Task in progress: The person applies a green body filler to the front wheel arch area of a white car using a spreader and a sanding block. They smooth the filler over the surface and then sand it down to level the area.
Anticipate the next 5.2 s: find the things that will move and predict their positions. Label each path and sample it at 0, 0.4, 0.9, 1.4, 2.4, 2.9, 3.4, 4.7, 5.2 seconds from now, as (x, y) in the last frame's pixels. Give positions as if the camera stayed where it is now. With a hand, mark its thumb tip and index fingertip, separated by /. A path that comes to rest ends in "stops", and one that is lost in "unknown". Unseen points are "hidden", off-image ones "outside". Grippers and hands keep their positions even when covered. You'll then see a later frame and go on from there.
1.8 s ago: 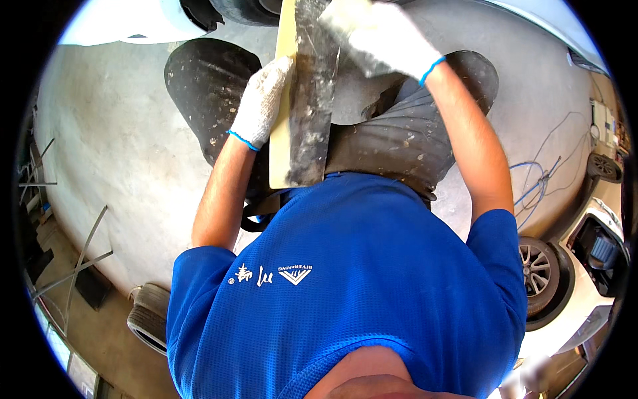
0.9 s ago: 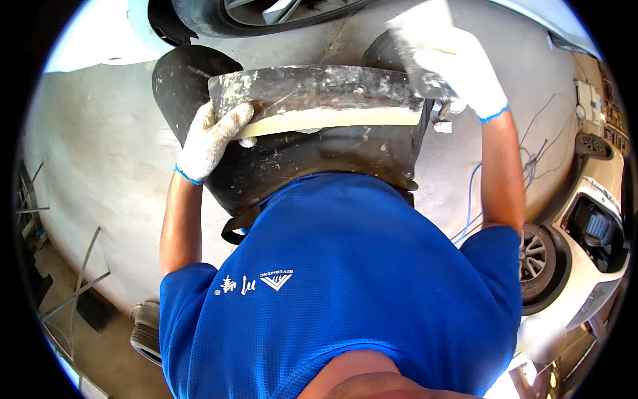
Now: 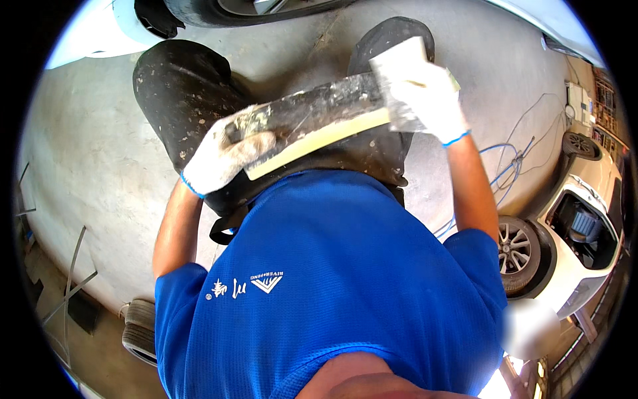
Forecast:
long metal spreader with yellow edge: (334, 114) (341, 115) (324, 133) (314, 143) (334, 133) (320, 157) (338, 142) (238, 79) (227, 66)
small metal putty scraper: (404, 85) (392, 73) (336, 78) (331, 86) (372, 91) (343, 116) (385, 87) (218, 11) outside
left hand: (278, 143)/(282, 115) (292, 131)/(296, 104) (308, 124)/(312, 99) (311, 133)/(316, 111) (305, 154)/(313, 130) (325, 174)/(332, 144) (297, 153)/(309, 131) (207, 11)/outside (179, 23)/outside
right hand: (400, 87)/(395, 77) (367, 75)/(362, 65) (327, 79)/(325, 70) (325, 87)/(318, 73) (345, 94)/(338, 86) (330, 119)/(324, 104) (369, 98)/(361, 86) (216, 20)/(221, 16) (223, 8)/(231, 0)

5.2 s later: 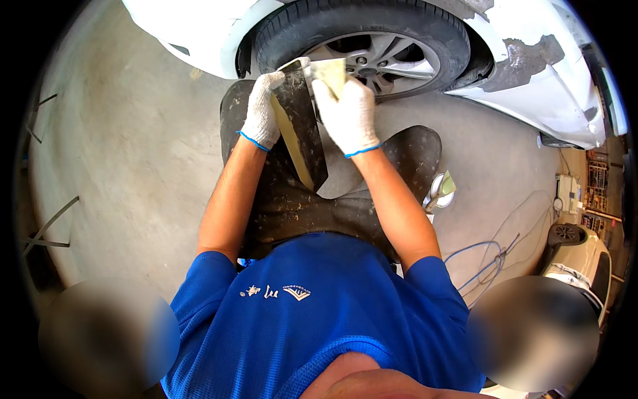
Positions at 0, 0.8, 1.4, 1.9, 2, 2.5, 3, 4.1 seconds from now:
long metal spreader with yellow edge: (299, 128) (311, 145) (306, 144) (308, 148) (299, 149) (311, 140) (300, 125) (332, 141)
small metal putty scraper: (327, 76) (312, 72) (316, 74) (303, 83) (300, 84) (325, 90) (350, 96) (379, 129)
left hand: (279, 76)/(303, 67) (286, 76)/(297, 75) (285, 77)/(295, 77) (273, 72)/(283, 67) (274, 69)/(288, 64) (276, 73)/(291, 70) (267, 62)/(302, 57) (295, 125)/(294, 124)
right hand: (316, 83)/(321, 79) (309, 84)/(313, 81) (311, 82)/(317, 86) (305, 84)/(308, 84) (303, 93)/(306, 92) (303, 80)/(307, 74) (342, 77)/(341, 72) (371, 133)/(372, 117)

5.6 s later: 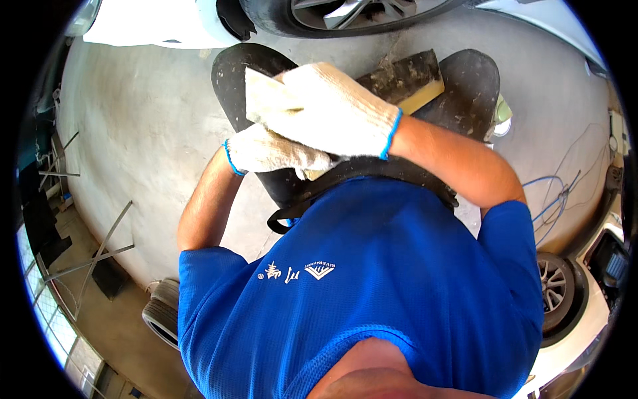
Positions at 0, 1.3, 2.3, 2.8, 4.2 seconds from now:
long metal spreader with yellow edge: (384, 92) (317, 120) (296, 100) (276, 166) (292, 86)
small metal putty scraper: (271, 100) (411, 38) (255, 170) (234, 134) (242, 196)
left hand: (317, 156)/(326, 127) (327, 4)/(334, 30) outside/(324, 4) outside/(319, 4) outside
right hand: (274, 116)/(287, 105) (386, 48)/(378, 36) (268, 161)/(271, 153) (260, 117)/(258, 109) (250, 204)/(237, 186)

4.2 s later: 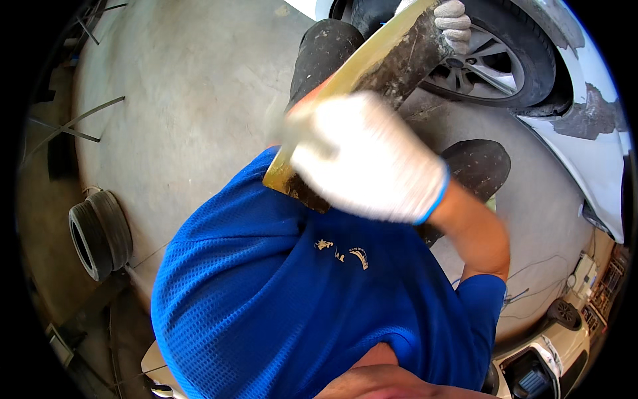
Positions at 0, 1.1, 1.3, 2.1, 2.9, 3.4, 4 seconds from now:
long metal spreader with yellow edge: (367, 82) (357, 98) (374, 68) (362, 96) (359, 115) (367, 96) (382, 82)
small metal putty scraper: (299, 130) (450, 1) (300, 93) (406, 5) (437, 18) (275, 154) (311, 104)
left hand: (443, 15)/(442, 40) (443, 14)/(470, 44) (432, 7)/(465, 35) (439, 10)/(467, 37) (450, 12)/(452, 38) (442, 11)/(427, 37) (463, 14)/(446, 36)
right hand: (306, 140)/(297, 120) (442, 20)/(441, 19) (359, 85)/(358, 76) (432, 27)/(442, 19) (431, 54)/(426, 46) (328, 124)/(326, 115) (335, 104)/(347, 105)

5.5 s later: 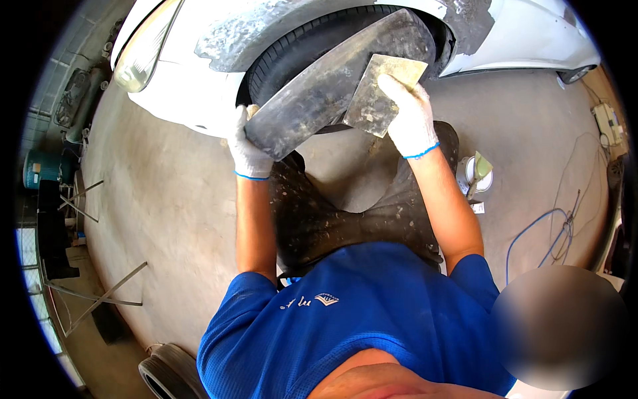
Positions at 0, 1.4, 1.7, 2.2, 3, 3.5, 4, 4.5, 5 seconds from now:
long metal spreader with yellow edge: (329, 85) (288, 181) (283, 198) (273, 226) (273, 187) (288, 171) (294, 209) (318, 155) (305, 94)
small metal putty scraper: (384, 95) (291, 76) (261, 156) (238, 188) (262, 99) (299, 46) (338, 120) (315, 217) (385, 160)
left hand: (235, 107)/(254, 100) (314, 83)/(314, 71) (288, 74)/(304, 63) (281, 75)/(294, 74) (283, 66)/(290, 81) (290, 69)/(303, 84) (297, 112)/(314, 119) (309, 81)/(317, 95) (269, 61)/(267, 54)
right hand: (383, 80)/(377, 71) (290, 89)/(288, 77) (267, 159)/(265, 150) (248, 195)/(239, 176) (259, 119)/(256, 115) (298, 67)/(298, 59) (317, 118)/(315, 104) (317, 224)/(299, 192) (380, 137)/(373, 135)

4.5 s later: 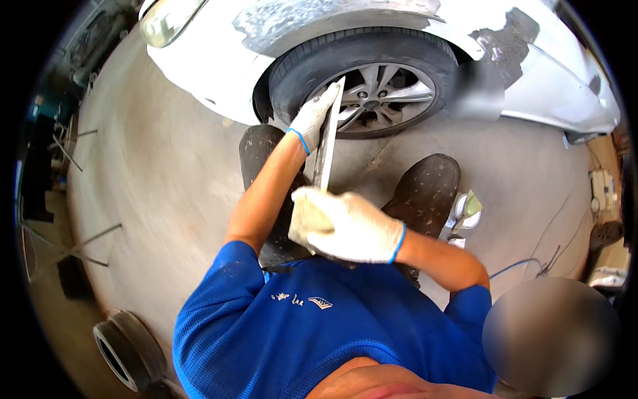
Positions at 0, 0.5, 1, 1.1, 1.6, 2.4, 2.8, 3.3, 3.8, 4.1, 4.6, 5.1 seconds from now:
long metal spreader with yellow edge: (325, 160) (336, 98) (326, 118) (345, 138) (335, 120) (337, 143) (340, 181) (340, 184) (341, 192) (341, 215) (341, 183) (340, 191)
small metal putty scraper: (314, 221) (389, 180) (382, 158) (383, 142) (370, 103) (378, 94) (381, 119) (374, 129) (367, 139) (350, 155) (376, 131) (368, 139)
left hand: (335, 85)/(339, 101) (311, 56)/(309, 48) (296, 73)/(293, 64) (330, 97)/(330, 91) (313, 71)/(308, 61) (324, 98)/(321, 89) (331, 125)/(349, 101) (344, 148)/(354, 115) (347, 144)/(346, 115) (332, 148)/(348, 116) (348, 143)/(356, 114) (355, 140)/(358, 117)
right hand: (315, 229)/(303, 193) (391, 157)/(384, 153) (385, 134)/(374, 128) (386, 116)/(370, 109) (368, 114)/(369, 82) (389, 75)/(382, 64) (379, 109)/(385, 94) (371, 117)/(377, 100) (364, 124)/(369, 101) (346, 142)/(350, 116) (373, 114)/(380, 102) (364, 126)/(372, 102)

